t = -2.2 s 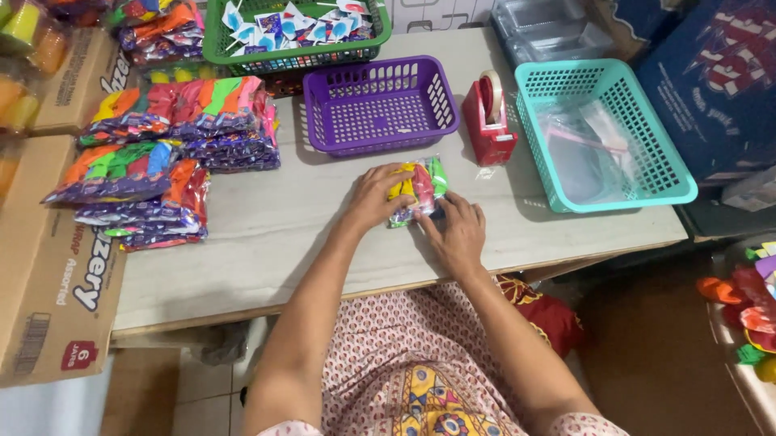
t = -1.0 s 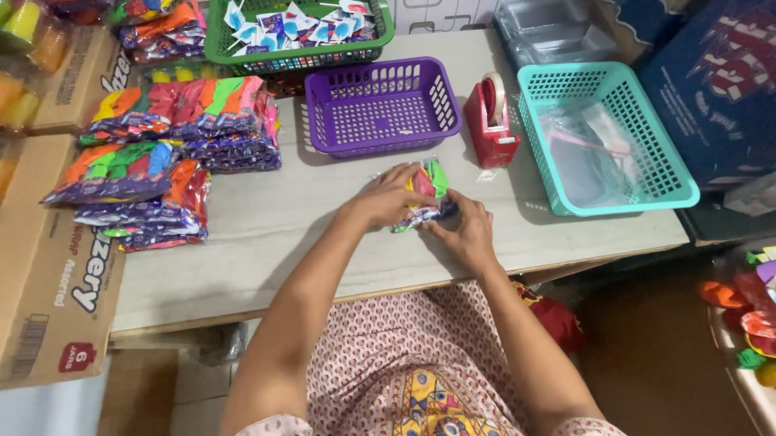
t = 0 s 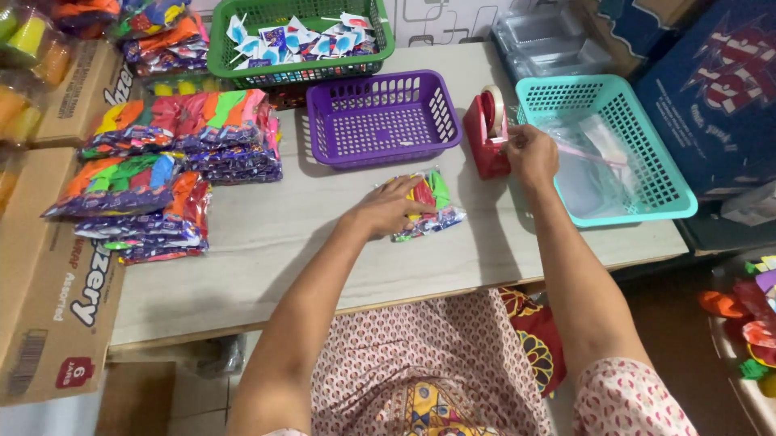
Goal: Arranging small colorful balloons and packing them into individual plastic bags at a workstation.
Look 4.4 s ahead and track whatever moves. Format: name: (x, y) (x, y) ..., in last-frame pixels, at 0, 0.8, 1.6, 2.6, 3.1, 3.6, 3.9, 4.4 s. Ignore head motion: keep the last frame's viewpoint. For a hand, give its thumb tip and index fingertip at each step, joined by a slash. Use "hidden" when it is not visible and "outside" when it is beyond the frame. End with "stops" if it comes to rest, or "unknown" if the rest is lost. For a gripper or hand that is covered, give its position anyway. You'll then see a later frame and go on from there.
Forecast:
strip of clear tape: (498, 139) (502, 142) (508, 150) (486, 183) (472, 192) (471, 184) (462, 189) (447, 193)
right hand: (509, 144)/(508, 133) (511, 143)/(514, 132) (509, 156)/(518, 143) (498, 176)/(506, 170) (453, 208)/(468, 183) (468, 187)/(470, 172) (451, 198)/(452, 181) (442, 209)/(448, 187)

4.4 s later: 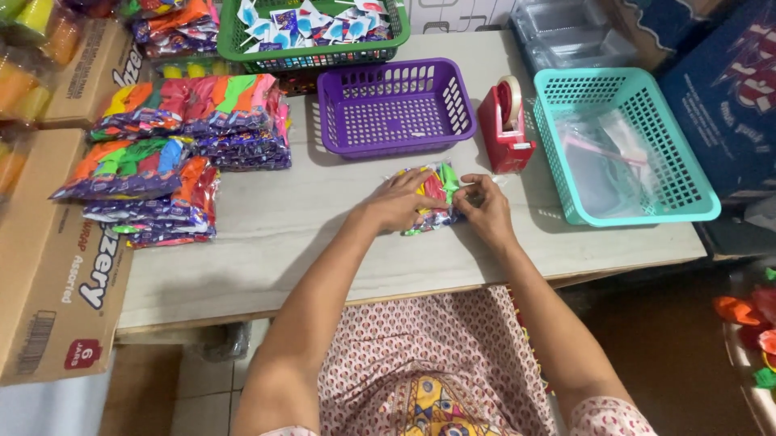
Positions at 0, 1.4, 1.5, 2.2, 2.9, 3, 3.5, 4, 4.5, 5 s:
clear bag of colorful balloons: (430, 197) (441, 191) stops
left hand: (423, 223)/(446, 208) (434, 216)/(451, 188) (438, 213)/(448, 185) (424, 214)/(415, 213) (420, 215)/(420, 207) stops
right hand: (452, 204)/(460, 182) (471, 212)/(465, 197) (455, 219)/(448, 204) (452, 219)/(446, 204) (451, 226)/(439, 211) (451, 227)/(438, 211) (539, 140)/(531, 129) (528, 136)/(524, 126) (529, 136)/(533, 124) (530, 146)/(538, 131)

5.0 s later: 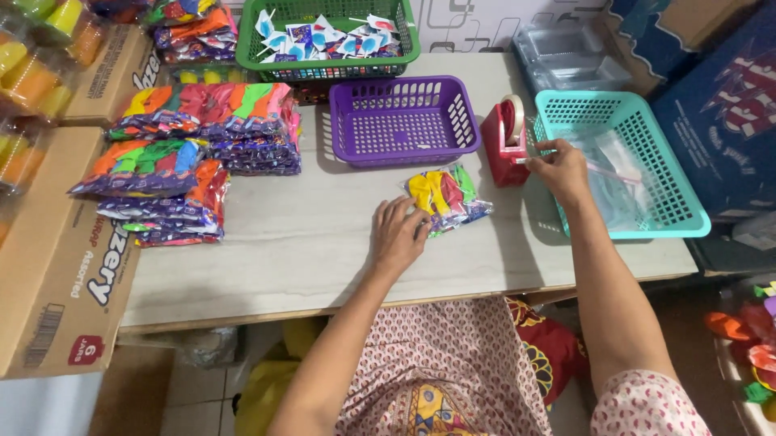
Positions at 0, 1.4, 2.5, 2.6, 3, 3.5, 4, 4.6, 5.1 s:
strip of clear tape: (523, 160) (488, 188) hidden hidden hidden hidden (430, 194) stops
left hand: (427, 227)/(425, 221) (427, 227)/(424, 219) (424, 228)/(421, 215) (425, 228)/(421, 216) (424, 228)/(421, 213) (422, 227)/(421, 215) (419, 220)/(420, 211) (425, 198)/(423, 196) (422, 196)/(422, 200)
right hand: (530, 162)/(537, 148) (476, 194)/(492, 179) (435, 221)/(434, 197) (435, 220)/(434, 197) (434, 220)/(431, 208) (436, 215)/(436, 196) (430, 215)/(433, 185) (430, 215)/(433, 186) (426, 208)/(428, 198)

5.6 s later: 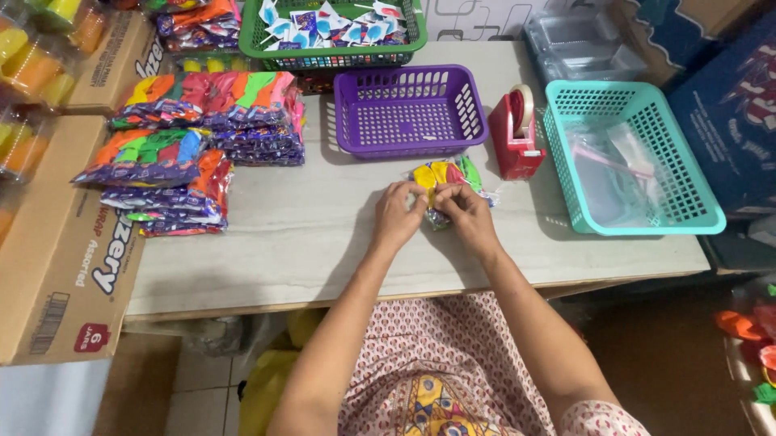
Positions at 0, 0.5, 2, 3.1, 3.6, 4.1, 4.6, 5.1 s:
left hand: (425, 198)/(424, 193) (427, 218)/(421, 217) (427, 216)/(421, 216) (426, 217)/(421, 217) (450, 187)/(446, 164) stops
right hand: (436, 198)/(439, 197) (449, 189)/(450, 188) (441, 205)/(444, 198) (441, 221)/(432, 202) (466, 186)/(464, 161) (457, 190)/(455, 165) (463, 180)/(461, 157) (456, 177)/(453, 157)

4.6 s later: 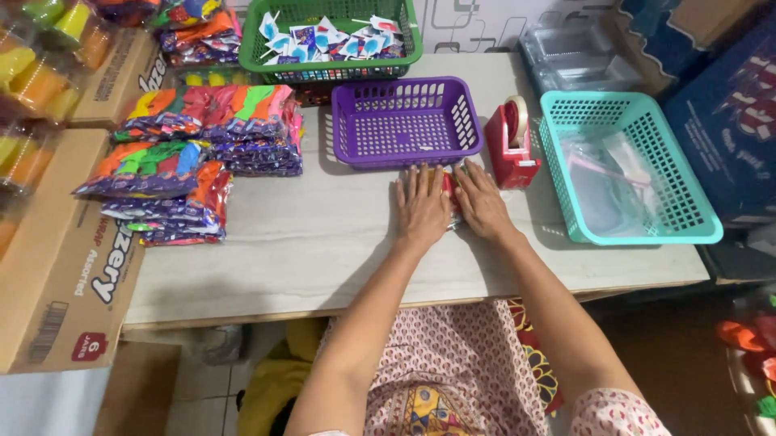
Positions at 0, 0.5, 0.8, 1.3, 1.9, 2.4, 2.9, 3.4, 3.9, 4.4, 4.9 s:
left hand: (444, 197)/(439, 168) (446, 196)/(443, 172) (446, 198)/(444, 173) (441, 210)/(440, 182) (445, 201)/(440, 176) (447, 199)/(443, 173) (448, 199)/(444, 173) (435, 197)/(438, 184) (473, 173)/(444, 166) (424, 190)/(416, 169) (437, 194)/(436, 170)
right hand: (457, 190)/(455, 167) (451, 188)/(448, 167) (449, 188)/(446, 168) (455, 207)/(454, 181) (458, 199)/(458, 176) (450, 193)/(448, 171) (449, 192)/(448, 170) (484, 195)/(481, 181) (481, 167)/(452, 186) (462, 190)/(471, 172) (460, 185)/(459, 165)

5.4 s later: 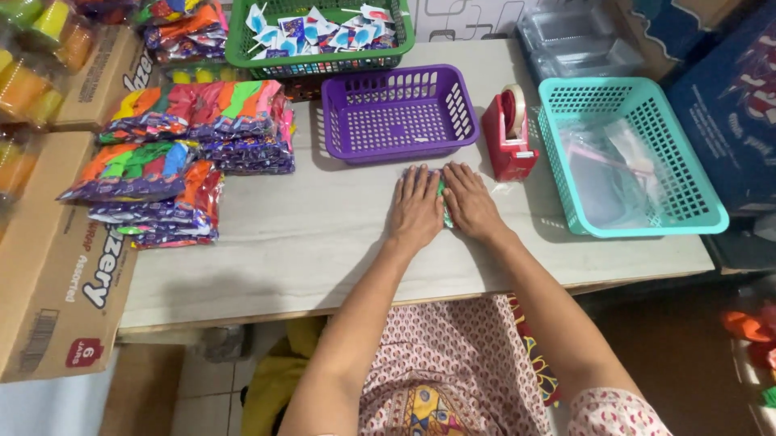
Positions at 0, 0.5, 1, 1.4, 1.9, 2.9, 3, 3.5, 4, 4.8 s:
clear bag of colorful balloons: (441, 199) (443, 199) (441, 201) (441, 201) (427, 210) (423, 215) (422, 221) (329, 190) (216, 73) (221, 88)
left hand: (440, 199)/(437, 173) (437, 208)/(433, 180) (433, 210)/(427, 178) (425, 233)/(422, 205) (410, 222)/(404, 200) (415, 236)/(392, 194) (411, 242)/(381, 207) (312, 220)/(284, 181) (199, 96)/(170, 54) (213, 91)/(210, 67)
right hand: (444, 192)/(443, 169) (448, 200)/(448, 174) (452, 197)/(451, 173) (465, 182)/(458, 166) (447, 179)/(441, 173) (440, 207)/(440, 200) (443, 211)/(441, 201) (358, 196)/(356, 166) (248, 82)/(248, 56) (242, 80)/(249, 56)

